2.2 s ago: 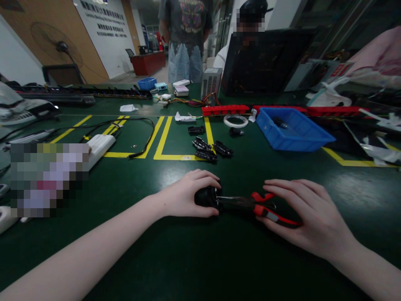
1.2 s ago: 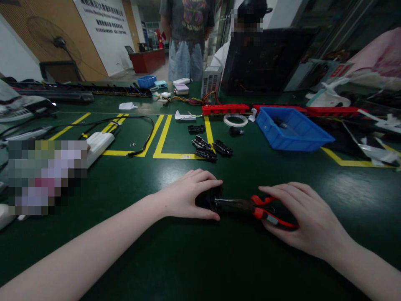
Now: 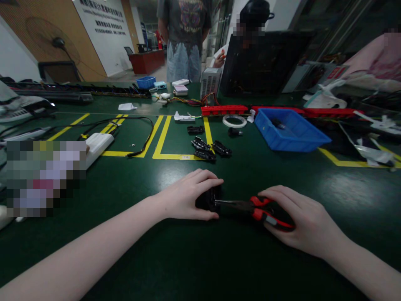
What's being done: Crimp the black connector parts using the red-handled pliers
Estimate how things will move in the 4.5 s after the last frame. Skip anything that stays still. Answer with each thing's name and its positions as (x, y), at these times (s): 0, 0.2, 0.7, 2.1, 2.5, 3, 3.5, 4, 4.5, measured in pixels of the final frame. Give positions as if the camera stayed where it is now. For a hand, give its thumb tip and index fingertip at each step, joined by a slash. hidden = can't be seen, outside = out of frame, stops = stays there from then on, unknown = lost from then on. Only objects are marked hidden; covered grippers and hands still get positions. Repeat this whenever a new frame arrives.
left hand: (217, 219)/(228, 182) (216, 217)/(228, 184) (219, 218)/(227, 187) (219, 209)/(214, 193) (220, 213)/(218, 195) (220, 212)/(219, 194) (220, 214)/(220, 194) (220, 215)/(218, 197) (220, 216)/(217, 199)

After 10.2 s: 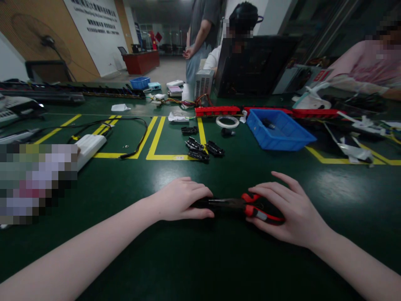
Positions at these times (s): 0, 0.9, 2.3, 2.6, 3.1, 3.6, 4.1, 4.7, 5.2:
left hand: (213, 214)/(211, 201) (212, 216)/(211, 201) (213, 218)/(211, 199) (214, 223)/(212, 200) (214, 219)/(211, 202) (214, 216)/(210, 203) (214, 216)/(209, 202) (213, 222)/(212, 201) (213, 222)/(210, 205)
right hand: (251, 213)/(250, 192) (252, 211)/(251, 190) (254, 215)/(249, 195) (254, 216)/(249, 196) (252, 214)/(248, 194) (252, 211)/(249, 189) (258, 205)/(252, 188) (255, 211)/(249, 194) (254, 211)/(247, 193)

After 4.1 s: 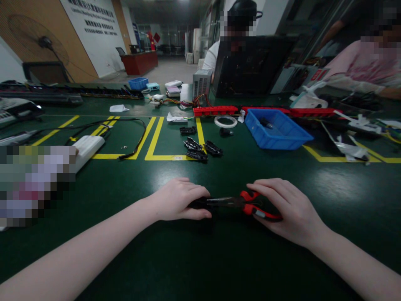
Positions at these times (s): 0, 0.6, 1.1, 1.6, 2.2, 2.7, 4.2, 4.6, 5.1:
right hand: (256, 203)/(249, 187) (253, 210)/(246, 193) (252, 209)/(245, 192) (254, 205)/(247, 188) (254, 204)/(245, 187) (254, 205)/(246, 188) (254, 210)/(249, 192) (254, 212)/(247, 195) (255, 205)/(249, 187)

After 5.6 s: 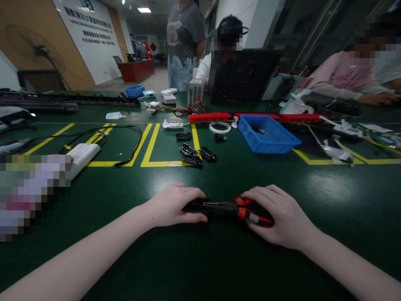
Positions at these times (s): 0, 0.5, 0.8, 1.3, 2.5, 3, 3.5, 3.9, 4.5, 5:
right hand: (248, 213)/(242, 198) (250, 208)/(243, 191) (250, 207)/(244, 190) (251, 212)/(243, 196) (250, 206)/(244, 192) (252, 202)/(245, 188) (250, 211)/(243, 195) (249, 209)/(243, 192) (250, 206)/(243, 189) (250, 211)/(243, 196)

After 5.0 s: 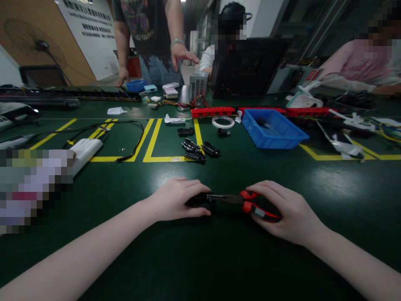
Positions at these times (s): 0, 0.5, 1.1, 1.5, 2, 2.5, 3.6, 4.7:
red-handled needle-nose pliers: (246, 201) (245, 202) (242, 187) (242, 182) (244, 182) (244, 185) (238, 199) (240, 199)
left hand: (209, 213)/(211, 193) (209, 216)/(210, 197) (207, 211)/(209, 191) (202, 204)/(209, 189) (198, 206)/(209, 199) (202, 213)/(205, 205) (201, 215)/(205, 203) (202, 211)/(206, 201)
right hand: (254, 207)/(247, 192) (253, 206)/(246, 190) (252, 188)/(245, 173) (246, 191)/(248, 172) (245, 190)/(244, 168) (245, 194)/(245, 173) (243, 207)/(237, 187) (243, 208)/(241, 189)

